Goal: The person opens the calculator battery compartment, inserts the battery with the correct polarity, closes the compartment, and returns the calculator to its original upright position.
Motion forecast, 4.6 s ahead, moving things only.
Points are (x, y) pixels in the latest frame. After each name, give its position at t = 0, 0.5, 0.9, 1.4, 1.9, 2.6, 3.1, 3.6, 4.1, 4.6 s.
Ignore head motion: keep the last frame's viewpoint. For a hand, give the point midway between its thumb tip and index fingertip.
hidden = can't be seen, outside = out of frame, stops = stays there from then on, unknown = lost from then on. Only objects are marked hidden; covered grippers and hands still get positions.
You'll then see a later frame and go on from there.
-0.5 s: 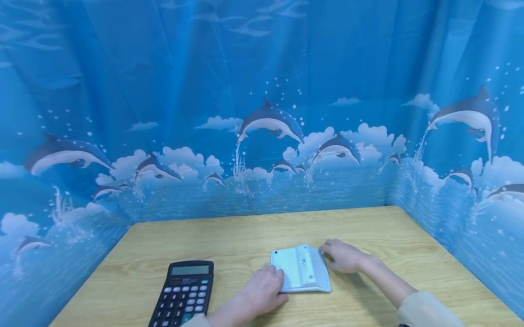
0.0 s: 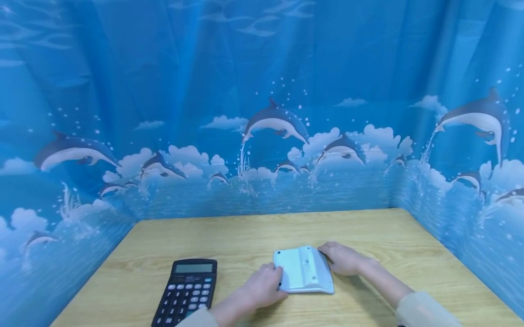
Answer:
light blue calculator: (303, 270) (302, 270) (300, 267) (296, 258) (286, 242) (267, 227) (257, 226) (248, 222) (234, 230) (227, 233)
left hand: (284, 287) (284, 287) (282, 281) (274, 263) (264, 243) (244, 219) (230, 218) (221, 225) (209, 235) (203, 242)
right hand: (323, 257) (321, 256) (321, 257) (315, 261) (311, 248) (293, 244) (279, 238) (268, 235) (253, 240) (244, 240)

